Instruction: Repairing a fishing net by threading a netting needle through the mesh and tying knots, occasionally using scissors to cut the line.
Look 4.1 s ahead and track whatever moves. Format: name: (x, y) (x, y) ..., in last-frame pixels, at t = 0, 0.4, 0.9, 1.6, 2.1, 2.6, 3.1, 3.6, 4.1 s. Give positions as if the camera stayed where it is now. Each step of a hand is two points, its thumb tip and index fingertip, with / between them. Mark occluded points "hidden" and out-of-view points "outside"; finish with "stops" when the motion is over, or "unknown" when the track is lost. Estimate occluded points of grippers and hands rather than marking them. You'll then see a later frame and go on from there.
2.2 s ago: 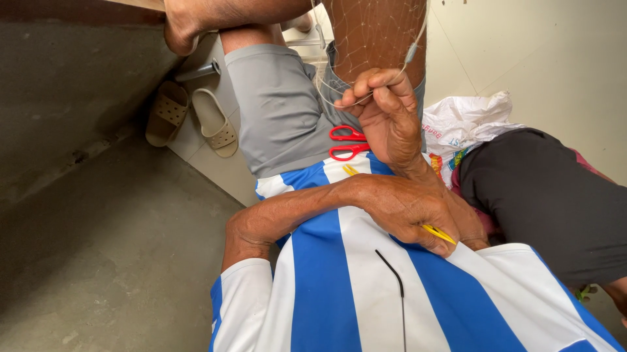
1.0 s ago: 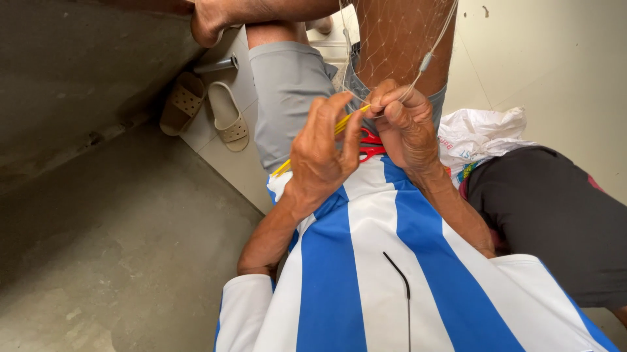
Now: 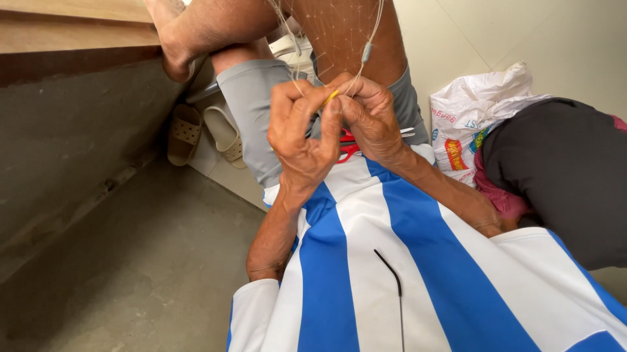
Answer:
yellow netting needle: (309, 119) (265, 133) (272, 171) (183, 270) (290, 253) (140, 185) (226, 141) (285, 127) (303, 113)
clear fishing net with weighted cord: (331, 49) (331, 51) (334, 61) (343, 54) (335, 51) (337, 58) (357, 57) (358, 54) (349, 46)
left hand: (334, 100)/(336, 85) (256, 154)/(252, 136) (243, 199)/(241, 183) (122, 314)/(105, 304) (326, 276)/(347, 261) (158, 145)/(130, 132) (243, 116)/(228, 84) (321, 101)/(319, 91) (360, 105)/(353, 80)
right hand: (339, 104)/(334, 104) (336, 99)/(332, 98) (352, 102)/(350, 102) (343, 99)/(335, 84) (359, 99)/(346, 88) (363, 102)/(352, 96) (381, 98)/(377, 88) (380, 97)/(377, 86) (374, 106)/(366, 97)

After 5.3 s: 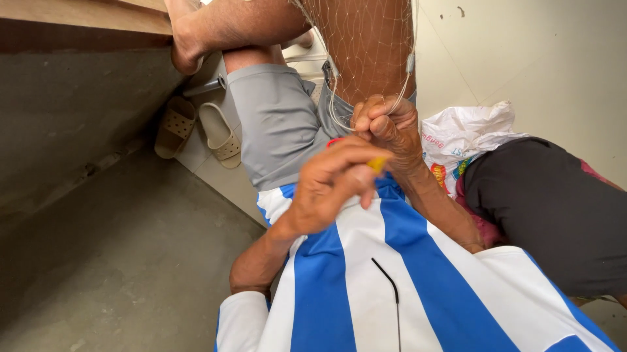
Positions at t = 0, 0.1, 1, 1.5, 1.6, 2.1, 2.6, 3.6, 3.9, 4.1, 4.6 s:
yellow netting needle: (364, 171) (334, 179) (342, 172) (319, 168) (319, 171) (302, 164) (307, 161) (326, 131) (366, 113) (359, 215) (333, 187)
clear fishing net with weighted cord: (367, 61) (368, 63) (363, 68) (358, 71) (358, 69) (364, 70) (363, 73) (361, 64) (359, 66) (358, 66) (365, 70)
left hand: (367, 170)/(389, 152) (340, 151)/(354, 133) (376, 154)/(386, 144) (355, 142)/(354, 130) (370, 153)/(351, 127) (321, 135)/(326, 122) (326, 132)/(333, 122) (364, 117)/(369, 101) (401, 139)/(412, 144) (353, 301)/(353, 311) (369, 171)/(377, 160)
right hand: (374, 125)/(374, 116) (376, 124)/(375, 116) (374, 130)/(365, 126) (361, 119)/(348, 119) (362, 112)/(351, 112) (365, 112)/(355, 107) (363, 115)/(354, 110) (367, 114)/(356, 111) (351, 147)/(352, 118) (357, 116)/(349, 109) (376, 112)/(361, 107)

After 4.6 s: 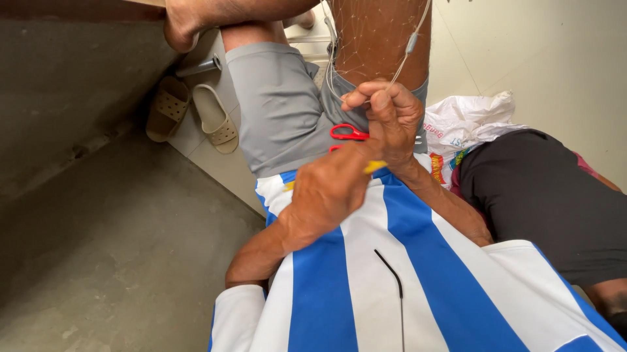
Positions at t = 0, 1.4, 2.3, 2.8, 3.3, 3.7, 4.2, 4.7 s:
yellow netting needle: (336, 176) (381, 211) (403, 199) (407, 199) (261, 120) (273, 126) (290, 111) (308, 81)
clear fishing net with weighted cord: (372, 51) (368, 42) (365, 39) (368, 39) (365, 48) (368, 52) (371, 48) (367, 39)
left hand: (375, 160)/(383, 149) (421, 232)/(421, 227) (451, 217)/(454, 216) (456, 224)/(454, 219) (314, 95)/(323, 52) (345, 110)/(342, 106) (368, 100)/(358, 100) (365, 104)/(397, 86)
right hand: (383, 97)/(366, 91) (373, 98)/(360, 88) (352, 113)/(355, 83) (362, 109)/(362, 70) (374, 102)/(367, 110) (378, 103)/(373, 110) (381, 103)/(376, 114) (380, 110)/(371, 109)

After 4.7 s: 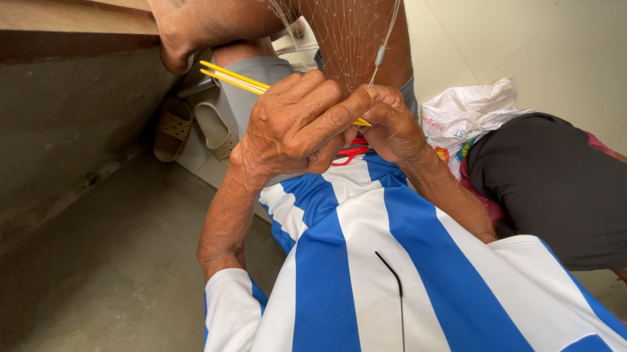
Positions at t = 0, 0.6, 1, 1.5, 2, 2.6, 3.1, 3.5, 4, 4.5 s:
yellow netting needle: (286, 96) (320, 104) (354, 122) (228, 244) (315, 145) (315, 139) (337, 196) (360, 232) (328, 250) (332, 247)
clear fishing net with weighted cord: (345, 49) (341, 45) (344, 45) (354, 55) (352, 56) (360, 58) (365, 51) (366, 52) (367, 50) (368, 47)
left hand: (344, 111)/(370, 91) (377, 134)/(411, 124) (393, 165)/(406, 168) (218, 277)/(197, 278) (331, 117)/(326, 95) (347, 119)/(344, 104) (371, 175)/(379, 169) (375, 208)/(386, 201) (357, 227)/(372, 220) (364, 221)/(378, 215)
right hand: (365, 114)/(357, 114) (353, 107)/(342, 97) (345, 91)/(333, 99) (378, 98)/(369, 98) (347, 125)/(361, 97) (389, 91)/(377, 90) (400, 91)/(388, 91) (400, 89)/(385, 91) (383, 100)/(375, 115) (393, 86)/(387, 99)

